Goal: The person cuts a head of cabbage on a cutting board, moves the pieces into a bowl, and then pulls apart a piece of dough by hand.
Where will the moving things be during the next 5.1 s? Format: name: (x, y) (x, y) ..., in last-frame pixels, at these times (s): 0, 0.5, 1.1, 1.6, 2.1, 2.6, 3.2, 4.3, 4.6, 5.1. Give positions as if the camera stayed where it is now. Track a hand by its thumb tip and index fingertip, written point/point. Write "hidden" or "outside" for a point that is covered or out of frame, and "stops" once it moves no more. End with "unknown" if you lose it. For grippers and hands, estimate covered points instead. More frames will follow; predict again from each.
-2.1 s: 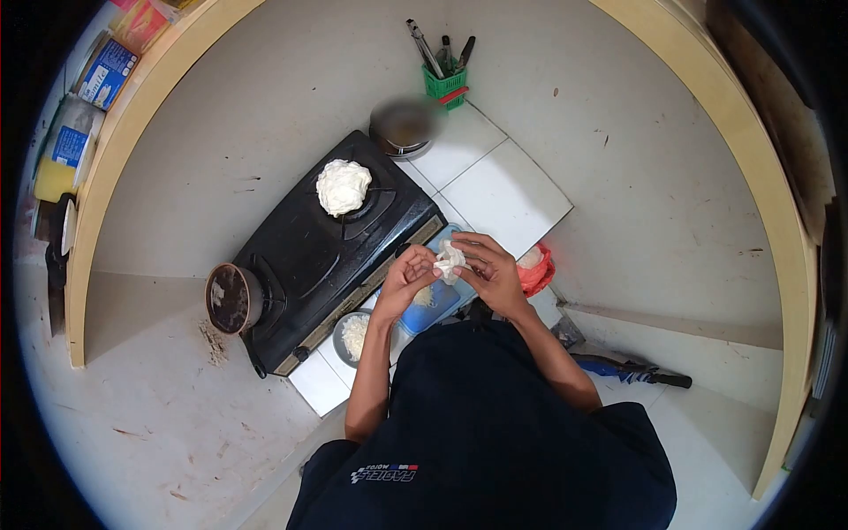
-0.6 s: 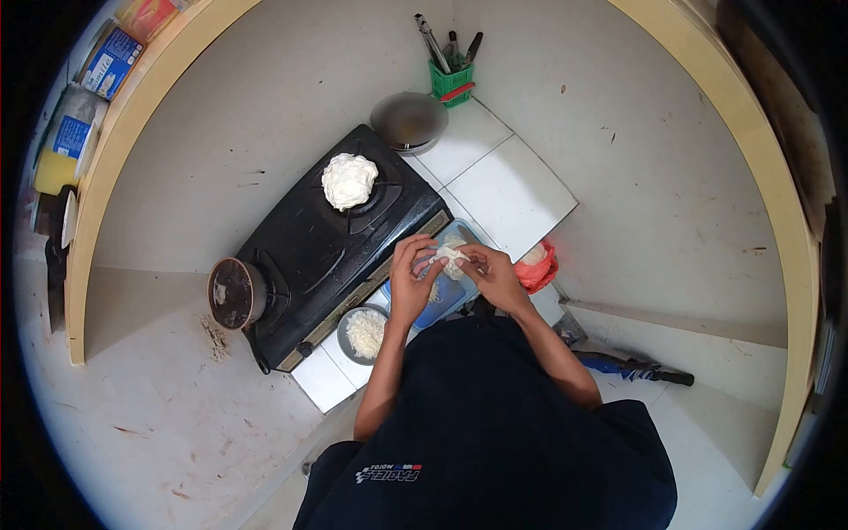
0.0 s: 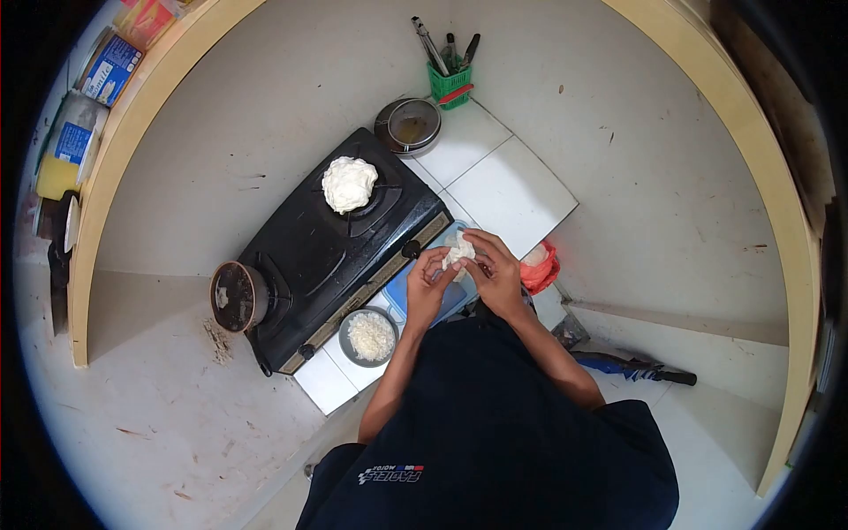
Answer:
small white cabbage leaf piece: (458, 250) (460, 256) (457, 258) (450, 255) (450, 255) (447, 252) (448, 253) (445, 261) (447, 270) (454, 262)
left hand: (460, 268)/(452, 251) (456, 265)/(452, 249) (449, 266)/(446, 258) (451, 262)/(446, 249) (452, 261)/(445, 250) (448, 260)/(446, 245) (452, 266)/(451, 242) (441, 254)/(444, 249) (441, 260)/(449, 265) (446, 260)/(450, 251)
right hand: (465, 261)/(465, 236) (461, 267)/(462, 251) (458, 265)/(459, 250) (459, 261)/(455, 247) (459, 261)/(458, 248) (455, 263)/(453, 250) (457, 261)/(455, 252) stops

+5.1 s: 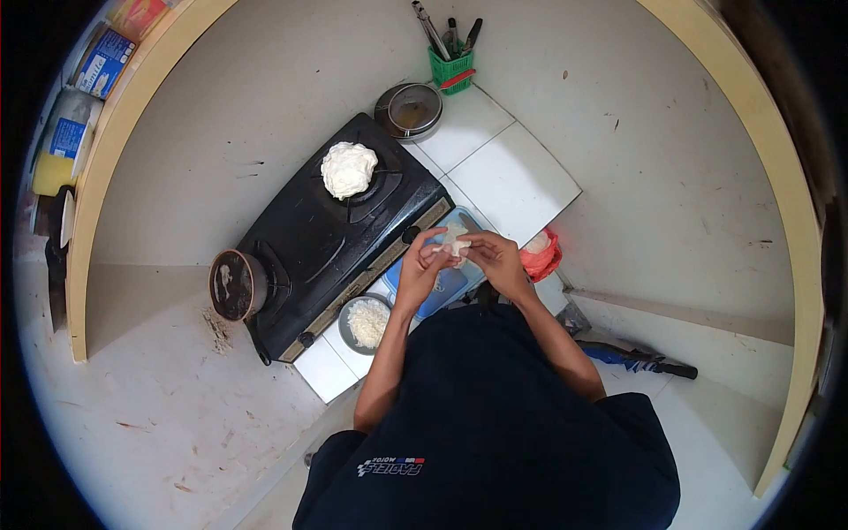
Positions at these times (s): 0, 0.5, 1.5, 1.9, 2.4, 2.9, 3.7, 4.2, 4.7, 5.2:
small white cabbage leaf piece: (454, 248) (454, 245) (449, 244) (449, 243) (447, 246) (453, 253) (453, 258) (451, 271) stops
left hand: (447, 246)/(451, 236) (436, 241)/(450, 239) (450, 247)/(446, 234) (447, 246)/(448, 236) (439, 247)/(437, 243) (448, 257)/(449, 253) (446, 254)/(450, 252) (444, 268)/(451, 263) (444, 276)/(446, 273) (448, 281)/(451, 273)
right hand: (463, 255)/(459, 242) (471, 245)/(461, 237) (464, 245)/(455, 240) (460, 246)/(457, 239) (453, 255)/(451, 236) (460, 260)/(457, 244) (461, 262)/(457, 253) (463, 273)/(454, 264) stops

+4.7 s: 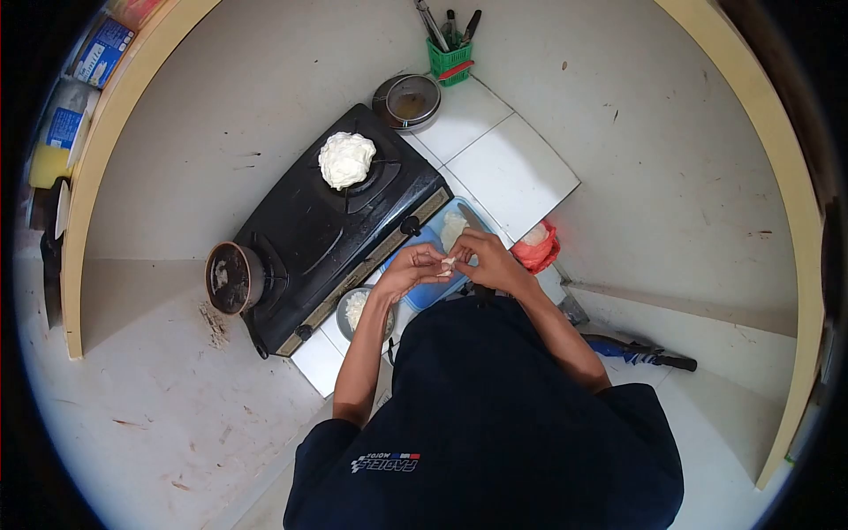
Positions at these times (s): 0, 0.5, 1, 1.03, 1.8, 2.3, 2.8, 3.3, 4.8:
small white cabbage leaf piece: (448, 265) (450, 263) (434, 282) (431, 283) (412, 296) (414, 316) (416, 312) (413, 310) (426, 284)
small kitchen knife: hidden hidden (476, 249) (476, 249) (466, 277) (439, 266) (437, 268) (417, 265) (451, 276)
left hand: (444, 265)/(445, 262) (447, 271)/(451, 262) (437, 287)/(436, 277) (435, 287)/(433, 277) (415, 300)/(409, 293) (418, 318)/(411, 312) (420, 315)/(412, 309) (416, 311)/(410, 304) (430, 289)/(427, 282)
right hand: (456, 263)/(454, 255) (459, 264)/(455, 255) (470, 259)/(472, 246) (474, 257)/(477, 244) (484, 279)/(489, 273) (454, 259)/(457, 251) (452, 265)/(457, 258) (433, 266)/(440, 261) (465, 286)/(477, 284)

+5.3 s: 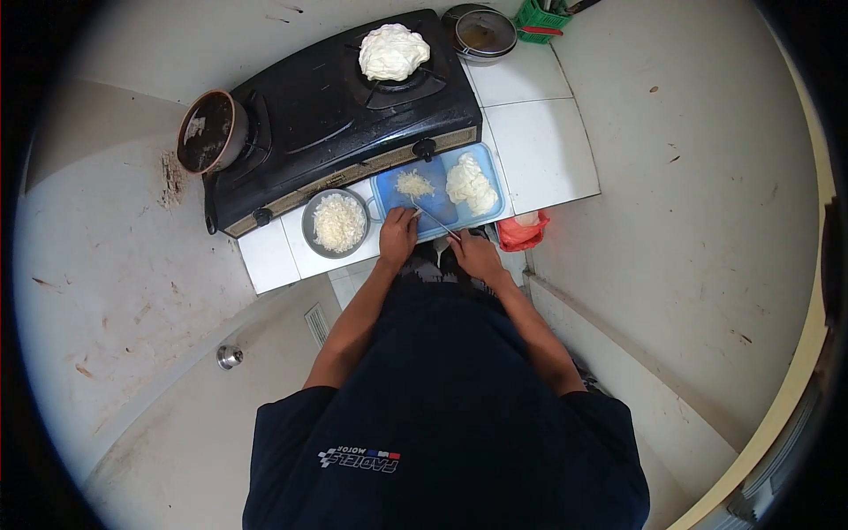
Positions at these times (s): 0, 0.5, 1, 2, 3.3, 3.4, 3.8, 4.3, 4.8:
right hand: (450, 240)/(463, 241) (440, 233)/(453, 234) (441, 235)/(454, 236) (436, 233)/(447, 232) (443, 238)/(452, 237) (438, 234)/(448, 234) (434, 234)/(444, 233) (442, 236)/(453, 238) (438, 239)/(450, 240)

